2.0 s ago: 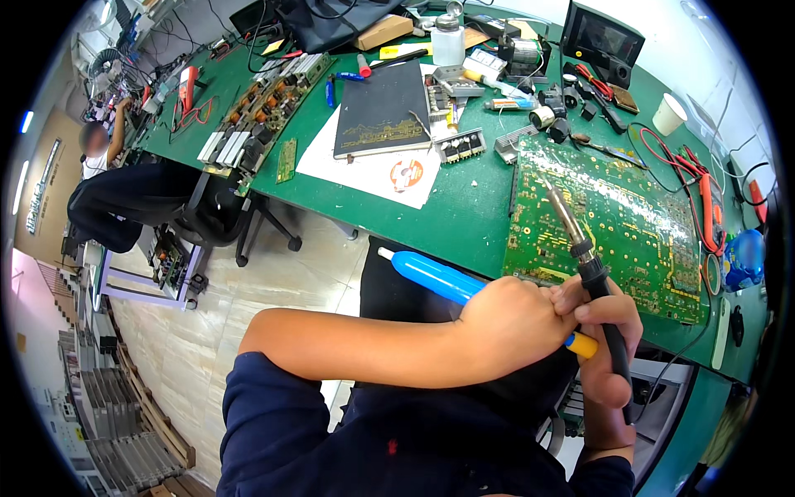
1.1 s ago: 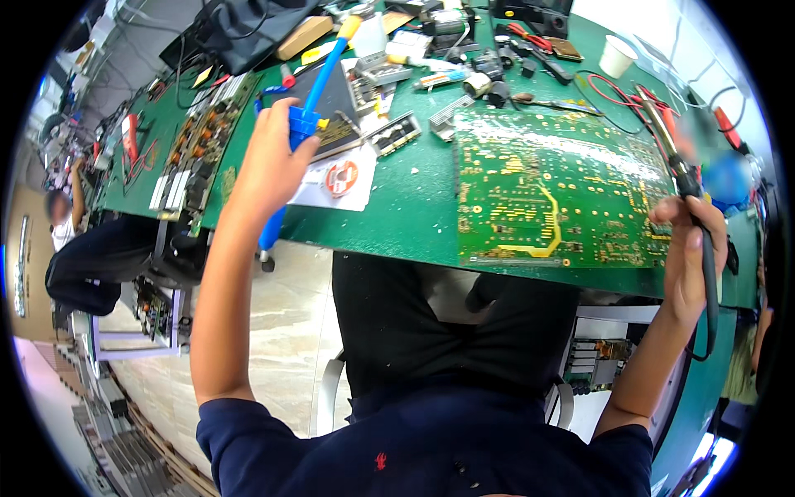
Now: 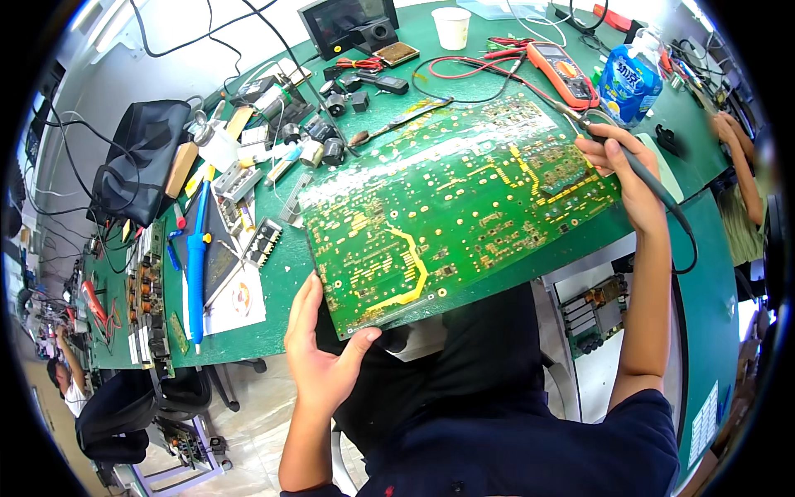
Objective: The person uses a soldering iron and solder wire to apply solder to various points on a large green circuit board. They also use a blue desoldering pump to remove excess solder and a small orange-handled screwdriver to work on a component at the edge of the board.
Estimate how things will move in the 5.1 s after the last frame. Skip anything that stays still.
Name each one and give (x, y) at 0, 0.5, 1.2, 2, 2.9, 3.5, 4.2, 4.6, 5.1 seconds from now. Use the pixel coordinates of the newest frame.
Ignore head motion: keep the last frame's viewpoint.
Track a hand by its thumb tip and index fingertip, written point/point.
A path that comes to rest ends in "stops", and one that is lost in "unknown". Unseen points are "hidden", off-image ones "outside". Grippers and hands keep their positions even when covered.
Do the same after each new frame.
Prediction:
black-handled soldering iron: (606, 140) (629, 140) (625, 146) (599, 104) (585, 67) (411, 84) (398, 111) (410, 115) (407, 126)
large green circuit board: (453, 205) (467, 206) (469, 205) (468, 204) (456, 202) (445, 212) (423, 218) stops
thin silver solder wire: hidden hidden hidden hidden hidden hidden (301, 182) (305, 180) (317, 181)
left hand: (375, 329)/(318, 277) (379, 323)/(316, 264) (377, 313)/(326, 267) (378, 312)/(325, 270) (393, 313)/(333, 267) (397, 314)/(334, 267) (291, 227)/(292, 203) (295, 196)/(295, 185) (296, 195)/(300, 186)
right hand: (609, 136)/(590, 127) (617, 132)/(601, 122) (617, 164)/(616, 149) (590, 100)/(583, 85) (609, 56)/(565, 51) (401, 47)/(401, 79) (387, 87)/(398, 102) (397, 79)/(414, 100) (396, 89)/(414, 109)

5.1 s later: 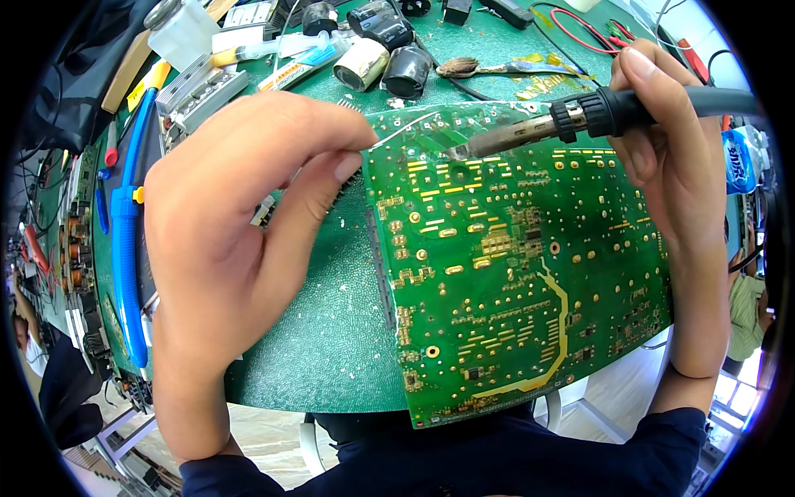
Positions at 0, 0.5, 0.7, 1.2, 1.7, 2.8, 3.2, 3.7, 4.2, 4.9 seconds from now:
black-handled soldering iron: (606, 112) (607, 126) (606, 134) (606, 123) (601, 117) (606, 129) (604, 128) (601, 123) (600, 120) (583, 107)
thin silver solder wire: (395, 133) (417, 162) (419, 170) (422, 170) (425, 170) (426, 168) (423, 164) (422, 165) (382, 136) (269, 125)
left hand: (331, 152)/(349, 135) (358, 177)/(374, 166) (364, 182)/(380, 172) (368, 184)/(383, 172) (371, 181)/(387, 172) (370, 175)/(386, 166) (368, 175)/(383, 165) (370, 175)/(385, 165) (331, 147)/(336, 134) (154, 146)/(150, 128)
right hand: (635, 52)/(624, 93) (633, 79)/(626, 104) (632, 91)/(628, 113) (627, 83)/(627, 112) (621, 75)/(618, 102) (631, 87)/(628, 111) (629, 87)/(629, 111) (625, 82)/(623, 107) (621, 75)/(618, 105) (598, 65)/(594, 90)

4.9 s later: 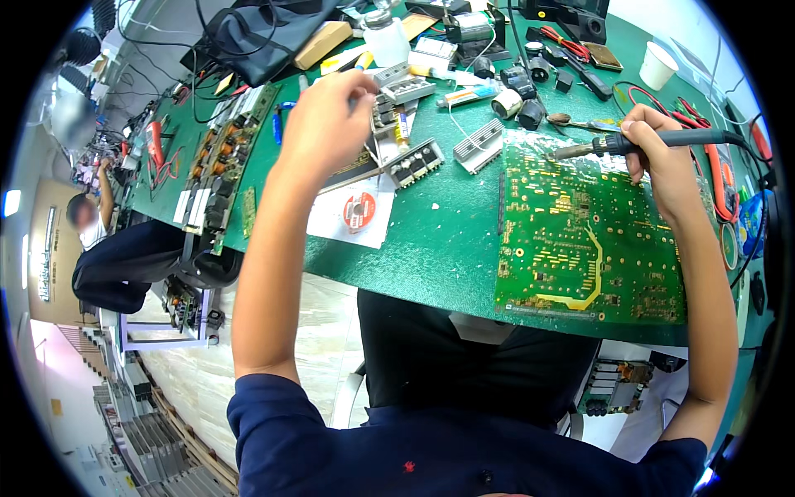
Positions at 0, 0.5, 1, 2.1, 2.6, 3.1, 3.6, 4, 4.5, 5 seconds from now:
black-handled soldering iron: (619, 144) (610, 135) (615, 138) (612, 147) (614, 143) (612, 146) (615, 144) (624, 132) (622, 102) (641, 98)
blue desoldering pump: (296, 114) (271, 111) (361, 124) (417, 174) (431, 184) (439, 206) (356, 238) (230, 296) (158, 313) (416, 237)
left hand: (370, 100)/(366, 90) (295, 111)/(282, 113) (308, 133)/(346, 81) (378, 182)/(427, 137) (397, 213)/(448, 156) (434, 250)/(439, 168) (320, 294)/(339, 201) (197, 368)/(194, 287) (187, 292)/(165, 262) (460, 243)/(439, 214)
right hand: (626, 119)/(626, 135) (617, 113)/(620, 132) (618, 117)/(618, 133) (619, 124)/(623, 145) (619, 122)/(628, 147) (620, 120)/(626, 144) (618, 121)/(630, 146) (632, 110)/(642, 136) (638, 86)/(624, 84) (677, 72)/(621, 74)

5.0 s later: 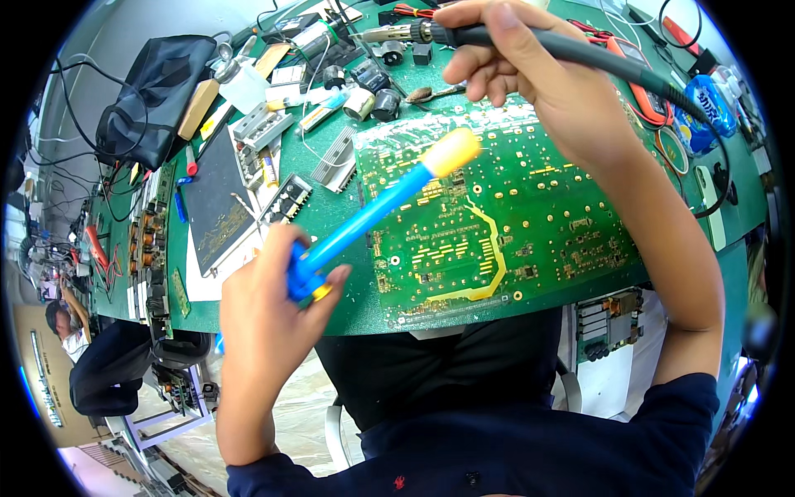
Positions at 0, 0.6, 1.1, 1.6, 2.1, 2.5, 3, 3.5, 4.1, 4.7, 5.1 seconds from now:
black-handled soldering iron: (466, 35) (417, 80) (402, 116) (430, 49) (431, 65) (451, 61) (464, 65) (491, 86) (492, 99) stops
blue desoldering pump: (301, 276) (394, 218) (396, 224) (273, 206) (216, 188) (203, 187) stops
thin silver solder wire: (308, 144) (308, 144) (308, 144) (308, 144) (308, 144) (319, 145) (335, 147) (364, 158) (378, 158) stops
left hand: (337, 269)/(301, 252) (444, 194)/(436, 166) (477, 206)/(468, 181) (270, 219)/(246, 192) (216, 142)/(187, 130) (319, 176)/(315, 161) (317, 161)/(313, 149) (323, 167)/(334, 154) (330, 171)/(347, 159) (339, 169)/(357, 157) (329, 170)/(344, 161)
right hand: outside/(440, 20) (614, 13)/(421, 65) (591, 40)/(424, 115) (473, 35)/(432, 41) (461, 53)/(427, 60) (481, 41)/(450, 50) (493, 29)/(470, 47) (516, 42)/(486, 66) (511, 46)/(491, 81) stops

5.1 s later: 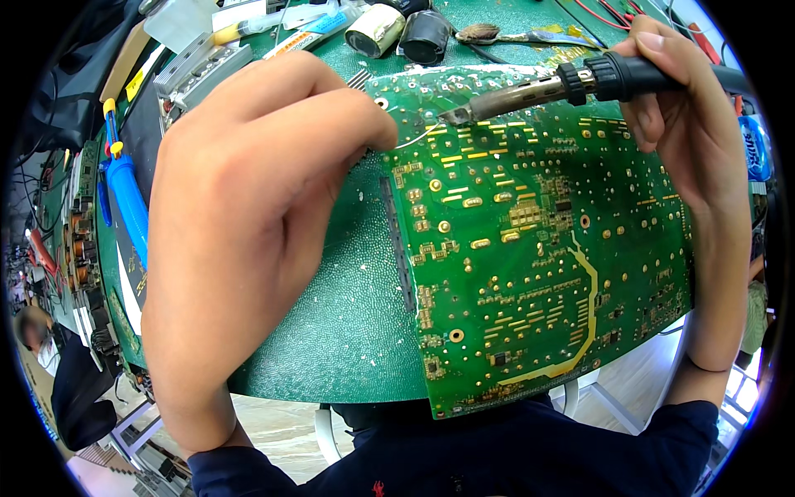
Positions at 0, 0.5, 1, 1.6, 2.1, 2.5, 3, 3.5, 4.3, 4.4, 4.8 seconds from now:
black-handled soldering iron: (611, 77) (616, 76) (614, 73) (614, 80) (612, 72) (611, 73) (610, 72) (604, 71) (598, 65) (594, 63) (592, 57)
thin silver solder wire: (415, 139) (413, 136) (417, 137) (421, 138) (418, 135) (421, 136) (423, 136) (343, 114) (323, 115) stops
right hand: (655, 35)/(615, 55) (658, 33)/(616, 55) (658, 34)/(621, 58) (662, 38)/(626, 65) (656, 34)/(620, 58) (652, 31)/(630, 64) (650, 26)/(635, 64) (639, 22)/(612, 58) (623, 21)/(627, 71) (619, 19)/(623, 69) (617, 19)/(612, 60)

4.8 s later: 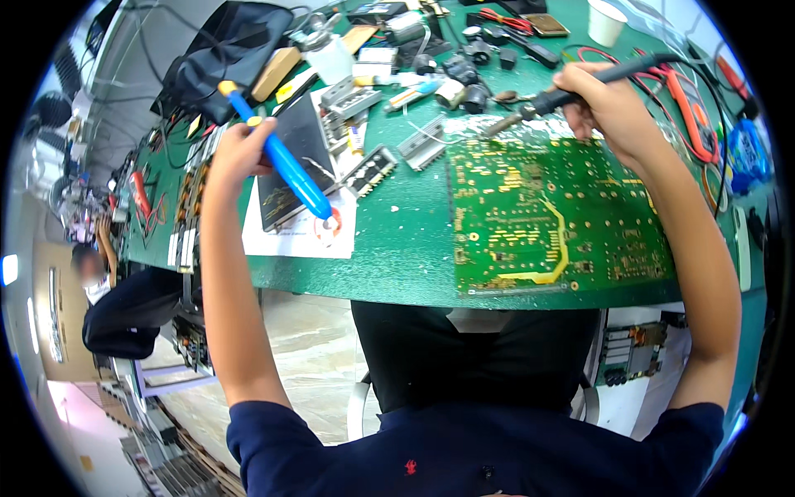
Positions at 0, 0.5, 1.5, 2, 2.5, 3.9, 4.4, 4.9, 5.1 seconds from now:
black-handled soldering iron: (550, 101) (547, 102) (546, 103) (545, 104) (547, 104) (578, 42) (523, 78) (499, 78) (503, 80)
blue desoldering pump: (267, 142) (252, 129) (347, 177) (366, 185) (375, 203) (320, 262) (470, 180) (460, 174) (447, 180)
left hand: (272, 118)/(266, 137) (211, 119)/(250, 88) (269, 227)/(324, 147) (296, 260)/(352, 154) (329, 287)/(369, 169) (358, 264)/(321, 242) (500, 172)/(499, 146) (547, 167)/(545, 142) (516, 165)/(514, 142)
right hand: (560, 75)/(564, 99) (557, 73)/(563, 99) (557, 75)/(563, 99) (558, 75)/(557, 99) (556, 77)/(557, 99) (612, 18)/(563, 27) (690, 80)/(536, 77) (660, 123)/(519, 83) (646, 107)/(525, 83)

